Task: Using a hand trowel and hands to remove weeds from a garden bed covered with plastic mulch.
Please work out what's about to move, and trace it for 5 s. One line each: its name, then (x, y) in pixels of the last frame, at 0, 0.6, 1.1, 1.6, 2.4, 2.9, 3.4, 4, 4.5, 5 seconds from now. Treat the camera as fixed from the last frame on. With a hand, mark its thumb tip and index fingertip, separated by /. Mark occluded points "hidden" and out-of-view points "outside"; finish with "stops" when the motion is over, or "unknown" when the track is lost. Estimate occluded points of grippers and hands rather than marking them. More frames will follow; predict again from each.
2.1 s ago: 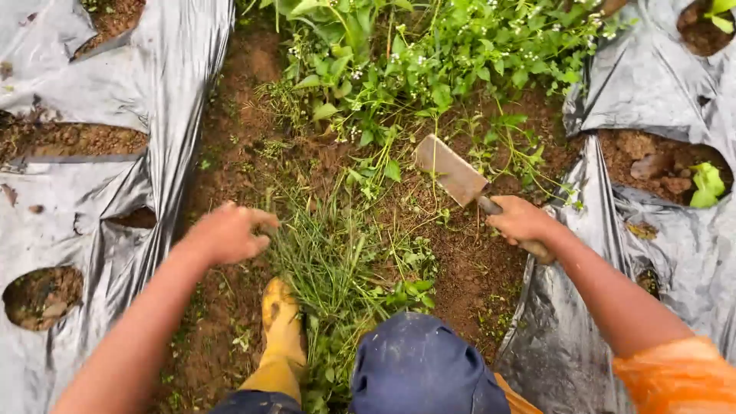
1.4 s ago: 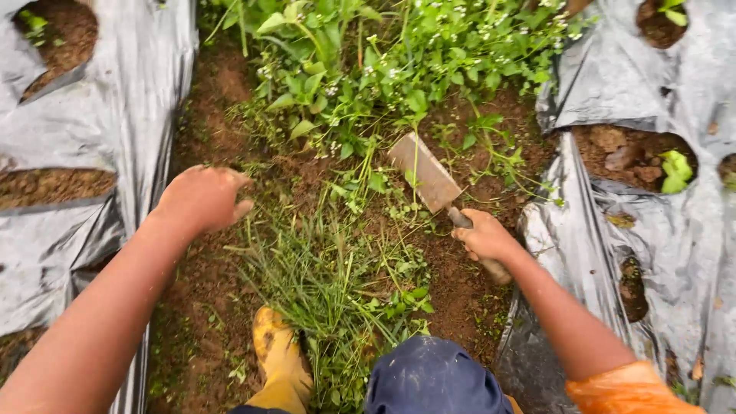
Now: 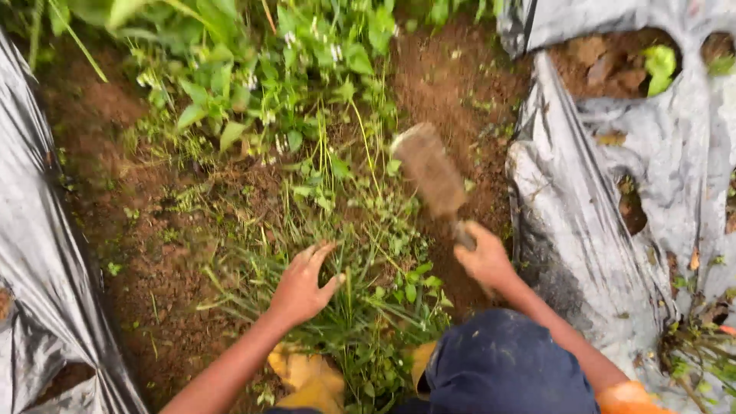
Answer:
flat-bladed hand trowel with wooden handle: (444, 198) (408, 161) (370, 197) (388, 107) (357, 133) (347, 163) (324, 183) (334, 192) (333, 262) (330, 197)
pile of cut grass and leafy weeds: (357, 299) (352, 317) (359, 313) (342, 315) (342, 315) (342, 315) (342, 315) (334, 311) (352, 334) (348, 315)
left hand: (344, 275)/(331, 248) (350, 329)/(343, 288) (331, 326)/(349, 302) (270, 239)/(266, 222) (254, 215)/(256, 209) (88, 163)/(86, 149) (8, 219)/outside (59, 279)/(47, 269) (54, 300)/(49, 287) (196, 255)/(193, 243)
right hand: (454, 255)/(454, 240) (425, 220)/(422, 206) (412, 228)/(407, 226) (411, 168)/(414, 148) (380, 190)/(387, 165) (376, 194)/(377, 190) (366, 219)/(361, 217) (394, 209)/(387, 210) (389, 268)/(382, 269) (376, 239)/(371, 223)

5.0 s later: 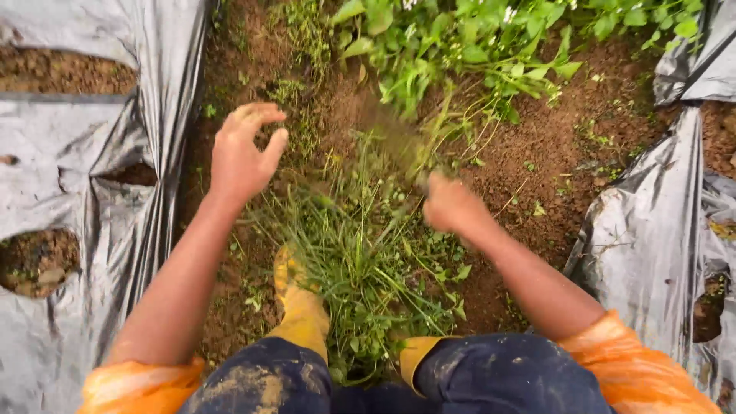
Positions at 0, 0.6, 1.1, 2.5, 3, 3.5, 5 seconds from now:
flat-bladed hand trowel with wooden handle: (408, 152) (410, 174) (360, 230) (380, 127) (409, 256) (544, 171) (411, 186)
pile of cut grass and leafy weeds: (368, 265) (359, 265) (353, 288) (358, 272) (358, 289) (365, 286) (365, 286)
left hand: (280, 131)/(282, 121) (248, 133)/(254, 122) (215, 134)/(220, 124) (184, 153)/(191, 141) (189, 155)/(195, 145) (224, 148)/(228, 132) (192, 281)/(190, 254)
right hand: (430, 210)/(431, 196) (433, 229)/(431, 216) (412, 262)/(400, 252) (414, 171)/(409, 172) (453, 288)/(449, 284) (589, 224)/(590, 215) (442, 227)/(444, 220)

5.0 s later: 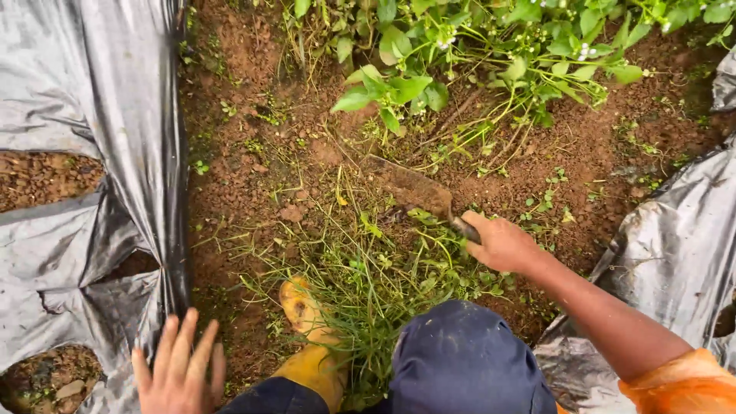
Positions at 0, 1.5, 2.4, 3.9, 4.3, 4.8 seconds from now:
flat-bladed hand trowel with wooden handle: (431, 200) (404, 221) (489, 217) (445, 243) (431, 254) (432, 263)
pile of cut grass and leafy weeds: (374, 276) (373, 303) (375, 358) stops
left hand: (222, 345)/(215, 321) (165, 356)/(167, 337) (167, 362)/(164, 347) (183, 356)/(169, 339) (188, 357)/(171, 336) (196, 359)/(181, 335)
right hand: (468, 245)/(470, 237) (446, 269)/(422, 252) (483, 274)/(481, 271) (485, 297)/(464, 279) (469, 297)/(459, 292) (465, 306)/(459, 303)

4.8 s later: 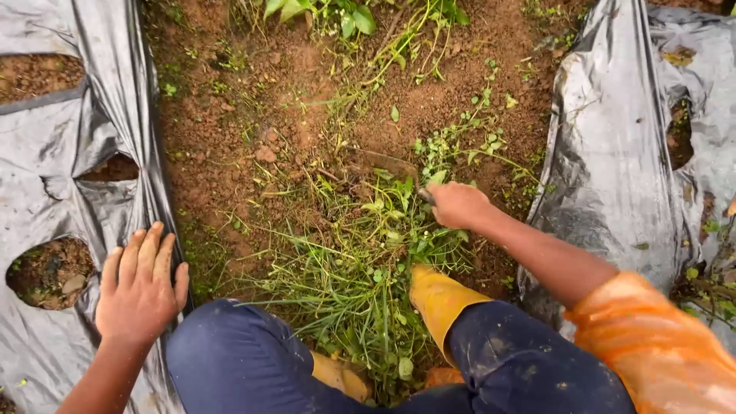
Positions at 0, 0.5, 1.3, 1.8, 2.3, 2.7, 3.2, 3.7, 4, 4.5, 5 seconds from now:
flat-bladed hand trowel with wooden handle: (403, 174) (443, 182) (442, 157) (367, 178) (398, 202) (376, 260) (462, 204) (477, 233) (461, 224) (416, 233) (521, 140)
pile of cut grass and leafy weeds: (357, 265) (357, 265) (357, 265) (359, 267) (357, 265) (351, 306) (359, 277) stops
left hand: (186, 261)/(169, 234) (181, 258)/(166, 233) (178, 257)/(163, 233) stops
right hand: (443, 207)/(437, 208) (457, 238)/(455, 223) (458, 208)/(456, 210) (417, 222)/(397, 203) (439, 229)/(421, 227) (429, 269)/(415, 275) (477, 253)/(484, 249) (475, 283)/(483, 285) (462, 279)/(472, 278) (448, 280)/(438, 250) (506, 179)/(506, 187)

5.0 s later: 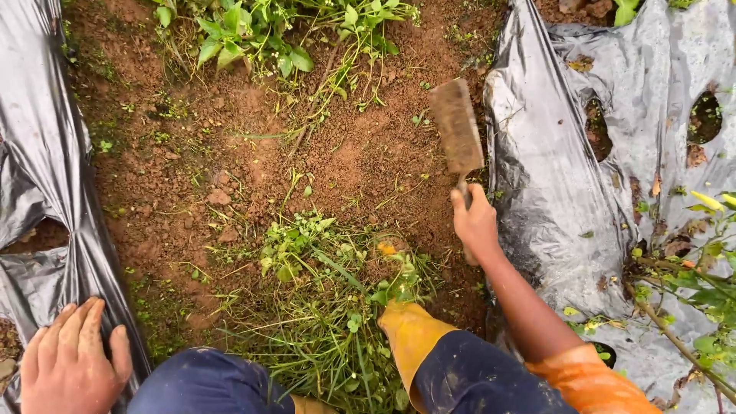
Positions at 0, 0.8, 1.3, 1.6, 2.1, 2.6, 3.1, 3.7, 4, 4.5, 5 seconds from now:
flat-bladed hand trowel with wooden handle: (462, 154) (446, 97) (360, 163) (376, 190) (456, 213) (475, 195) (368, 158) (351, 167) (349, 189) (429, 88) (438, 82)
left hand: (118, 321)/(96, 301) (119, 320)/(97, 300) (118, 324)/(100, 305) (116, 324)/(101, 304) (121, 325)/(101, 303) (121, 322)/(103, 301) (121, 322)/(102, 302) (121, 319)/(103, 299) (119, 319)/(101, 298) (115, 315)/(98, 294) (108, 317)/(84, 292)
right hand: (455, 191)/(457, 200) (440, 130)/(435, 131) (379, 197)/(383, 200) (399, 225)/(396, 221) (454, 250)/(455, 242) (464, 231)/(467, 222) (378, 194)/(377, 192) (367, 199)/(365, 196) (374, 213)/(375, 223) (423, 123)/(422, 130) (439, 114)/(444, 127)

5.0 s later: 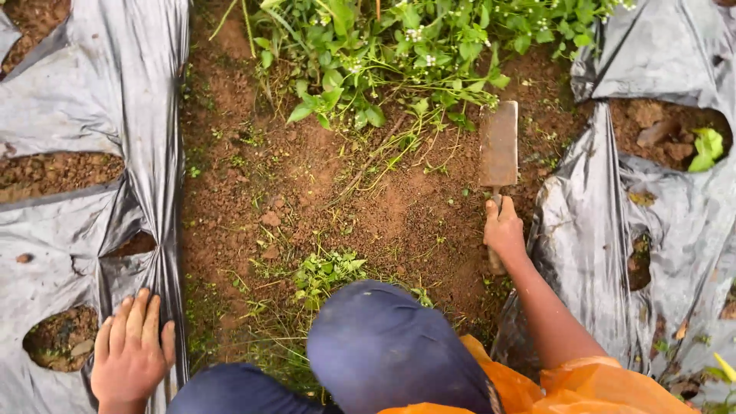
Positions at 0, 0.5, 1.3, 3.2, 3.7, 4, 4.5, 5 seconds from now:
left hand: (170, 322)/(156, 297) (175, 318)/(160, 292) (197, 216)/(185, 178) unknown
right hand: (491, 201)/(492, 213) (496, 199)/(499, 208) (495, 194)/(499, 205) (670, 232)/(663, 232) (735, 216)/outside outside outside outside

